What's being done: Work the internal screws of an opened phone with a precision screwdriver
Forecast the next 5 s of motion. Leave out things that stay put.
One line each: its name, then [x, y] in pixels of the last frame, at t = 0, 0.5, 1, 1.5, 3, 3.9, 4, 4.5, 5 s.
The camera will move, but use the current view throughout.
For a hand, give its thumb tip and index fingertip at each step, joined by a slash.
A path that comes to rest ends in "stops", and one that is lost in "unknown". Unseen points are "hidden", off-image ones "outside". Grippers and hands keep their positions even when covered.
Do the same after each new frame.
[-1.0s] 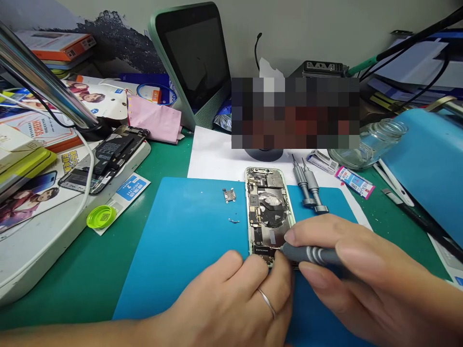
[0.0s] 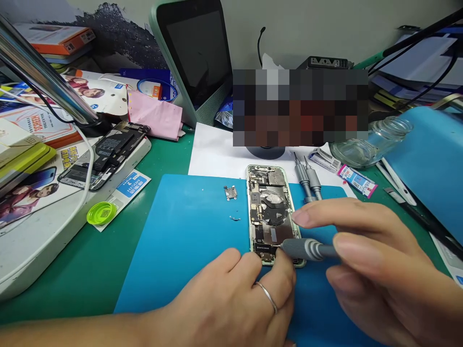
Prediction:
gray precision screwdriver: [315, 250] [316, 248] [318, 247] [317, 249] [371, 197] [328, 211] [328, 210] [324, 211] [327, 209]
left hand: [297, 329]/[280, 279] [297, 329]/[283, 273] [299, 328]/[285, 273] [299, 329]/[285, 272] [292, 328]/[293, 268] [297, 323]/[293, 266] [297, 327]/[292, 266] [299, 325]/[295, 264] [300, 328]/[296, 266]
right hand: [318, 248]/[323, 227] [320, 253]/[342, 229] unknown

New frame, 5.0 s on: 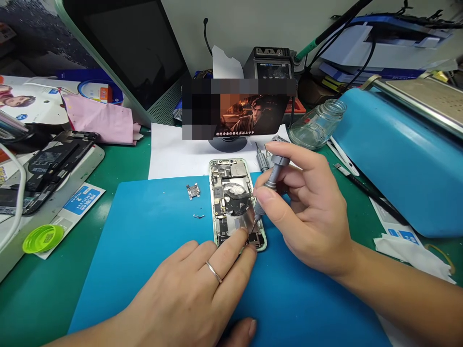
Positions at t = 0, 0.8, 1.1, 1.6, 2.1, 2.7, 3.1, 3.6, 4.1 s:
gray precision screwdriver: [268, 189] [279, 228] [270, 233] [268, 233] [278, 196] [288, 196] [394, 180] [320, 182] [316, 183]
right hand: [261, 190]/[264, 147] [263, 226]/[261, 226] [259, 235]/[255, 233] [261, 232]/[259, 236] [275, 198]/[272, 203] [276, 198]/[275, 203] unknown

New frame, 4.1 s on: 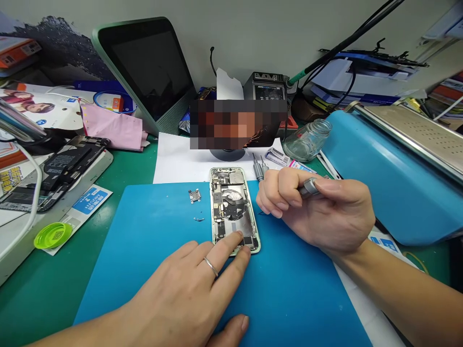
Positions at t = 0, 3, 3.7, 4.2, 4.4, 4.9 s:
gray precision screwdriver: [300, 191] hidden [280, 228] [281, 229] stops
left hand: [243, 303]/[251, 252] [228, 252]/[244, 256] [228, 252]/[238, 263] [230, 257]/[238, 267] [231, 254]/[236, 267] [229, 255]/[233, 267]

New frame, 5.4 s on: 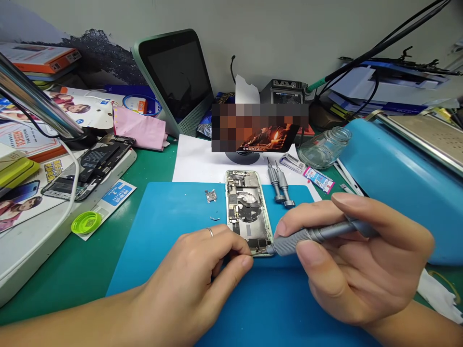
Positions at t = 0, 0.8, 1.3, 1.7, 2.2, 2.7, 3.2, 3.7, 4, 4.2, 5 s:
gray precision screwdriver: [317, 235] [317, 229] [307, 226] [308, 224] [307, 225] [319, 229] [321, 230] [319, 228] [315, 227] stops
left hand: [247, 255]/[249, 268] [247, 257]/[249, 265] [245, 255]/[261, 255] [247, 256]/[258, 259] [247, 254]/[253, 268] [248, 256]/[252, 269] [248, 258]/[253, 270] [246, 255]/[254, 266] [247, 255]/[255, 271] stops
right hand: [297, 233]/[344, 192] [297, 228]/[340, 185] [293, 227]/[331, 185] [294, 227]/[334, 187] [293, 227]/[334, 189] [300, 228]/[344, 184] [301, 234]/[344, 188] [298, 230]/[343, 186] [300, 230]/[338, 188] [298, 231]/[336, 188] [295, 231]/[329, 186]

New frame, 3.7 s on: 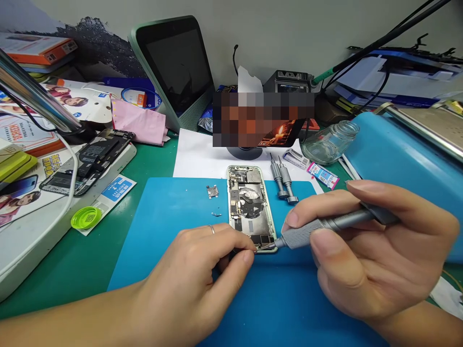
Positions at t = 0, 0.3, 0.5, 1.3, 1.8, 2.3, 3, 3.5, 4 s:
gray precision screwdriver: [330, 225] [326, 224] [326, 224] [324, 225] [325, 223] [313, 216] [312, 216] [374, 212] [355, 213]
left hand: [249, 251]/[257, 263] [250, 251]/[258, 267] [252, 252]/[258, 268] [250, 252]/[256, 268] [251, 252]/[257, 268] [250, 250]/[255, 264] [250, 251]/[257, 259] [248, 272]/[248, 268] [268, 302]/[278, 245]
right hand: [305, 227]/[360, 180] [307, 227]/[356, 182] [305, 228]/[353, 181] [302, 228]/[345, 179] [302, 228]/[349, 181] [290, 224]/[352, 177] [288, 227]/[357, 176] unknown

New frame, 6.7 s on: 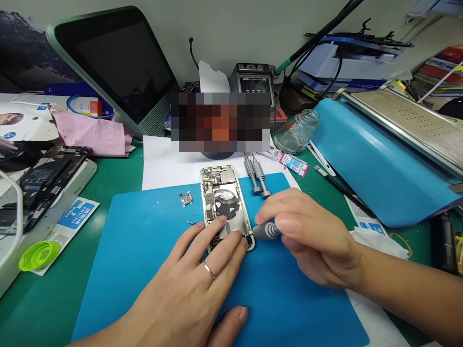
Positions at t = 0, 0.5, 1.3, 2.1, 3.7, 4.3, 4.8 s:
gray precision screwdriver: [270, 230] [270, 230] [271, 233] [271, 231] [282, 227] [285, 233] [311, 267]
left hand: [246, 298]/[253, 242] [245, 297]/[251, 242] [252, 295]/[249, 240] [246, 293]/[249, 243] [250, 317]/[246, 274] [242, 291]/[237, 241] [244, 291]/[238, 240]
right hand: [290, 235]/[266, 227] [288, 232]/[267, 225] [284, 240]/[263, 232] [280, 241]/[280, 218] [276, 234]/[294, 200] [274, 240]/[300, 199] [276, 252]/[261, 252]

